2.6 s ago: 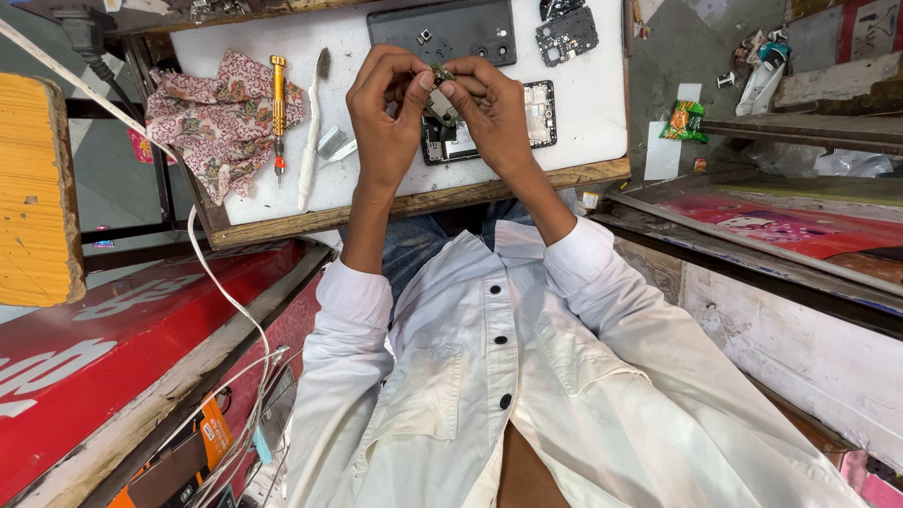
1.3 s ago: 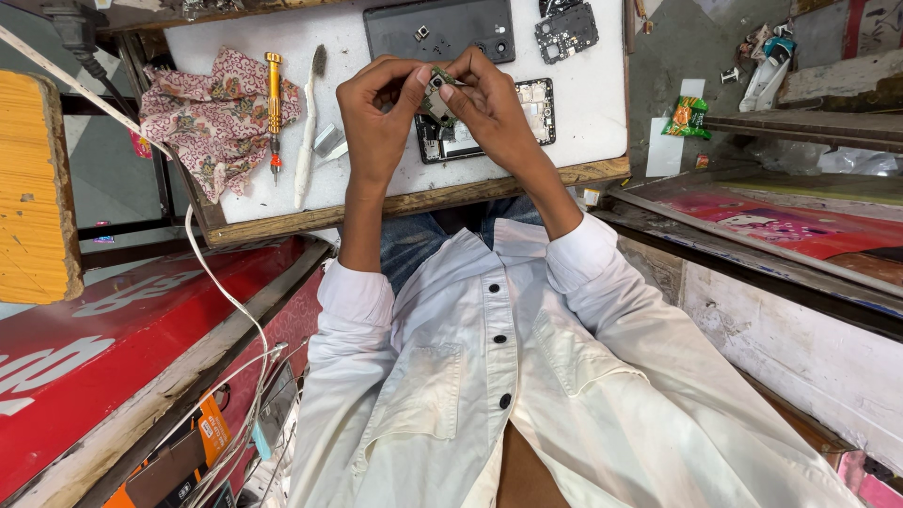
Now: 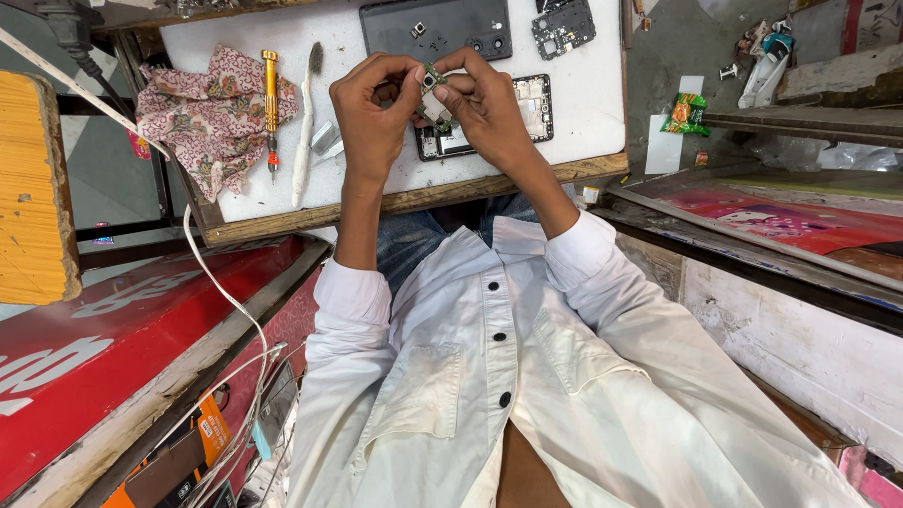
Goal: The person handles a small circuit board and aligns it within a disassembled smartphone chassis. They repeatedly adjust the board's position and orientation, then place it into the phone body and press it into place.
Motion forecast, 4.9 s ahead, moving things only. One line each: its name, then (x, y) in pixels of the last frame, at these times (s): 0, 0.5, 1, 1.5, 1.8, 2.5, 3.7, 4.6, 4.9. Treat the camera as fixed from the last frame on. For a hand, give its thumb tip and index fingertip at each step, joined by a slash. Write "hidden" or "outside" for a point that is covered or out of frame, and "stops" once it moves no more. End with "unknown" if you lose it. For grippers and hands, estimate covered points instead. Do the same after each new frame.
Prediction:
right hand: (435, 89)/(435, 74) (438, 82)/(434, 60) (432, 94)/(424, 59) (433, 88)/(432, 71) (434, 84)/(432, 78) (433, 82)/(427, 66) (435, 85)/(428, 75) stops

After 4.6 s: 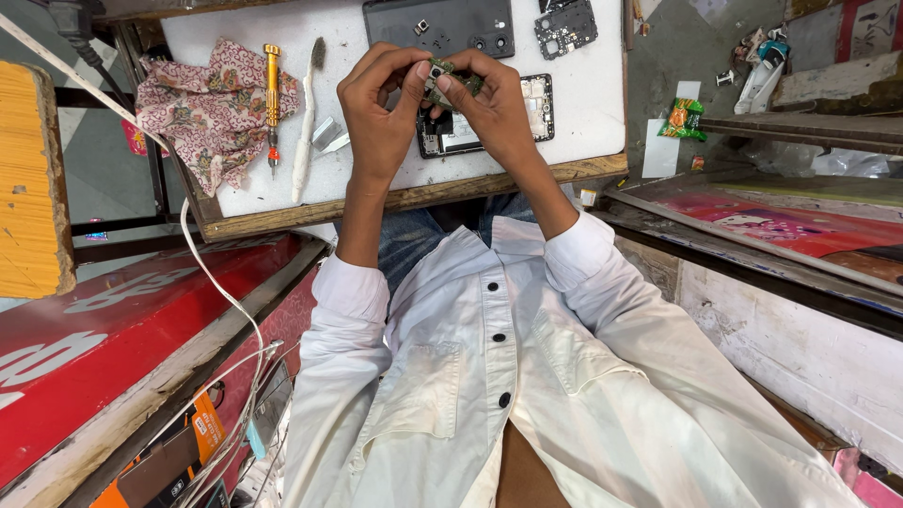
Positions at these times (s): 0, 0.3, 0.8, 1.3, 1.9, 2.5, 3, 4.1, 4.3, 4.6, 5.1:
green circuit board: (449, 85) (449, 84) (448, 86) (462, 54) (470, 46) (472, 41) (471, 40) (461, 46) (459, 40) stops
small camera module with silver connector: hidden hidden hidden (398, 56) (391, 52) (395, 53) (389, 48) (440, 65) (445, 63) stops
left hand: (428, 64)/(431, 56) (430, 64)/(430, 57) (428, 64)/(431, 57) (344, 37)/(354, 27) (385, 56)/(386, 33) (390, 59)/(387, 45) (382, 49)/(381, 42) (429, 67)/(429, 54) (426, 69)/(433, 52) (430, 67)/(435, 51) (434, 73)/(440, 55)
right hand: (439, 80)/(431, 75) (439, 79)/(431, 74) (440, 81)/(429, 71) (479, 46)/(458, 32) (471, 52)/(464, 17) (464, 59)/(467, 8) (467, 58)/(469, 9) (456, 61)/(466, 31) (457, 55)/(464, 12) (456, 57)/(471, 1) (457, 59)/outside

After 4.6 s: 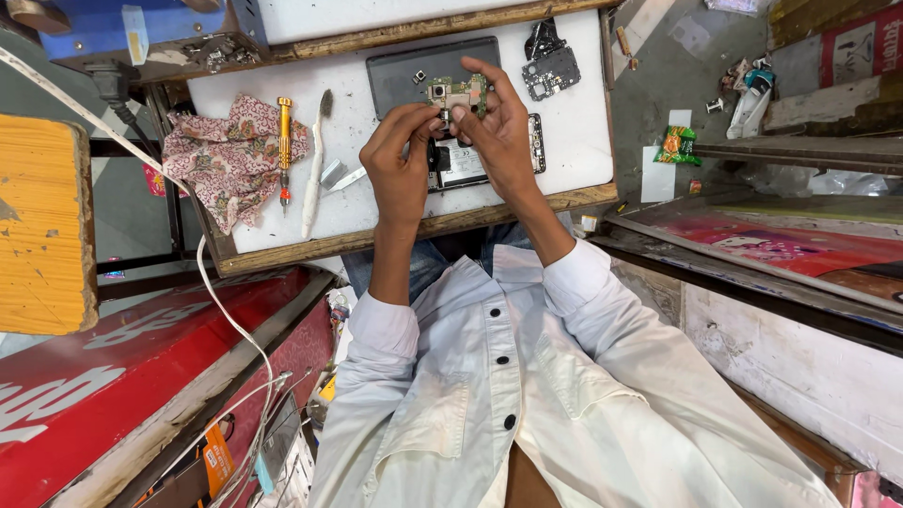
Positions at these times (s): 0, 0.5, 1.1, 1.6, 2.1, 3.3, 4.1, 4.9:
left hand: (431, 120)/(435, 107) (435, 125)/(440, 110) (442, 126)/(442, 112) (441, 125)/(434, 98) (445, 124)/(441, 98) (447, 125)/(445, 100) (448, 127)/(445, 102) (439, 126)/(436, 94)

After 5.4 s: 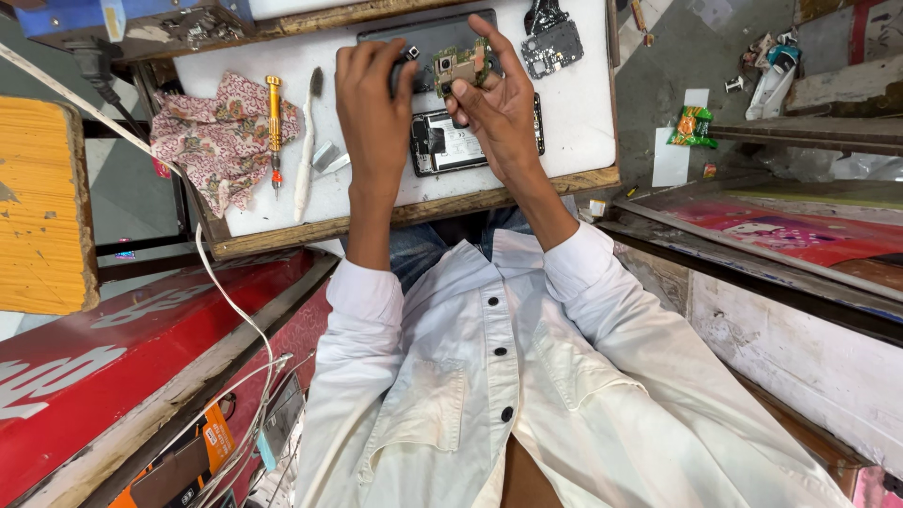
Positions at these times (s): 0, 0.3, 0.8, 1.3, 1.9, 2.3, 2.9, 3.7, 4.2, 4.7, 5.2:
green circuit board: (461, 69) (465, 70) (463, 72) (459, 73) (443, 38) (439, 47) (441, 30) (447, 5) (447, 39) (472, 40) (497, 63)
small square black camera module: (411, 52) (404, 52) (392, 50) (400, 53) (409, 51) (411, 57) (410, 52) (389, 50) (381, 49) stops
left hand: (412, 66)/(401, 44) (405, 57)/(405, 49) (388, 53)/(389, 40) (397, 58)/(393, 39) (406, 61)/(404, 40) (410, 61)/(406, 47) (409, 61)/(408, 43) (392, 58)/(388, 42) (385, 57)/(383, 41) stops
right hand: (454, 88)/(474, 24) (457, 85)/(471, 37) (453, 86)/(468, 37) (453, 83)/(452, 52) (421, 63)/(422, 47) (421, 68)/(421, 55) (427, 56)/(426, 42) (446, 36)/(435, 21) (445, 49)/(454, 3) (481, 57)/(461, 15) (522, 84)/(462, 22)

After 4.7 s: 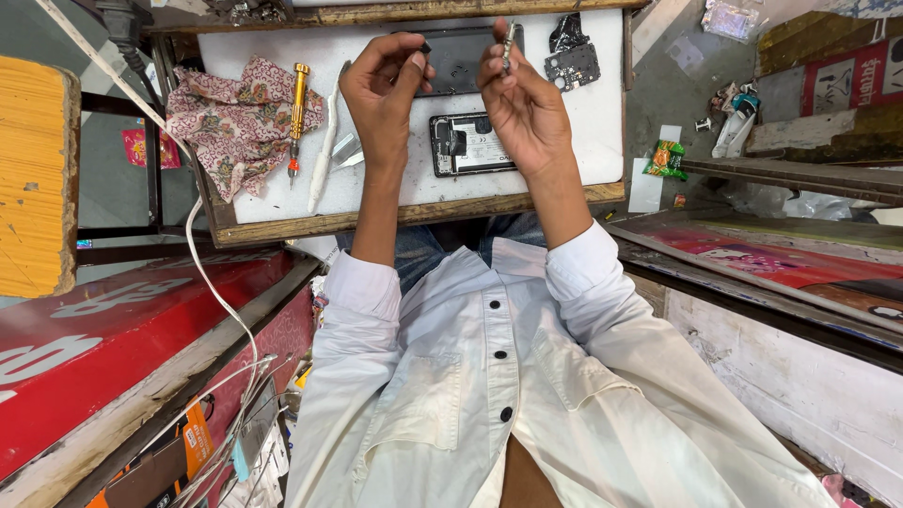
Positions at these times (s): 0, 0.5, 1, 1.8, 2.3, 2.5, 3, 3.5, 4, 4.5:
green circuit board: (508, 49) (540, 72) (477, 73) (473, 79) (475, 80) (476, 81) (479, 81) (480, 85) (473, 84) (472, 85)
small square black camera module: (425, 48) (423, 49) (415, 44) (465, 68) hidden hidden hidden hidden hidden hidden
left hand: (421, 56)/(421, 42) (418, 57)/(421, 42) (408, 53)/(410, 37) (458, 73)/(458, 64) (466, 73)/(463, 58) (467, 76)/(462, 61) (467, 77)/(463, 64) (473, 75)/(468, 68) (464, 69)/(460, 65) (459, 68)/(456, 58)
right hand: (516, 66)/(499, 24) (561, 94)/(511, 30) (479, 72)/(485, 50) (468, 80)/(469, 63) (487, 75)/(483, 67) (487, 75)/(483, 70) (484, 77)/(483, 72) (481, 80)/(483, 77) (468, 87)/(475, 64) (469, 86)/(473, 59)

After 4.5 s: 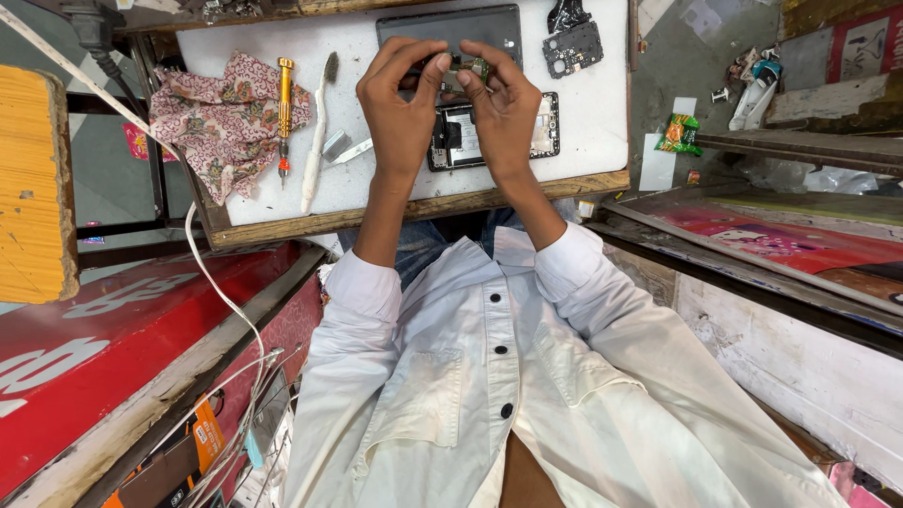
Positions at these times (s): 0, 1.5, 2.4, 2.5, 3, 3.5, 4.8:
green circuit board: (463, 73) (460, 74) (471, 57) (472, 58) (472, 62) (515, 155) (555, 175)
small camera module with silver connector: hidden hidden (448, 69) (450, 68) (451, 67) hidden (515, 199)
small square black camera module: hidden hidden (457, 44) (459, 43) hidden hidden (536, 160)
left hand: (448, 57)/(445, 46) (443, 52)/(440, 55) (418, 50)/(433, 35) (428, 54)/(434, 35) (427, 55)/(444, 53) (393, 51)/(428, 48) (404, 50)/(436, 49)
right hand: (461, 75)/(464, 45) (455, 78)/(473, 43) (480, 63)/(491, 40) (481, 64)/(494, 39) (479, 66)/(491, 48) (522, 192)/(535, 205) (580, 179)/(608, 156)

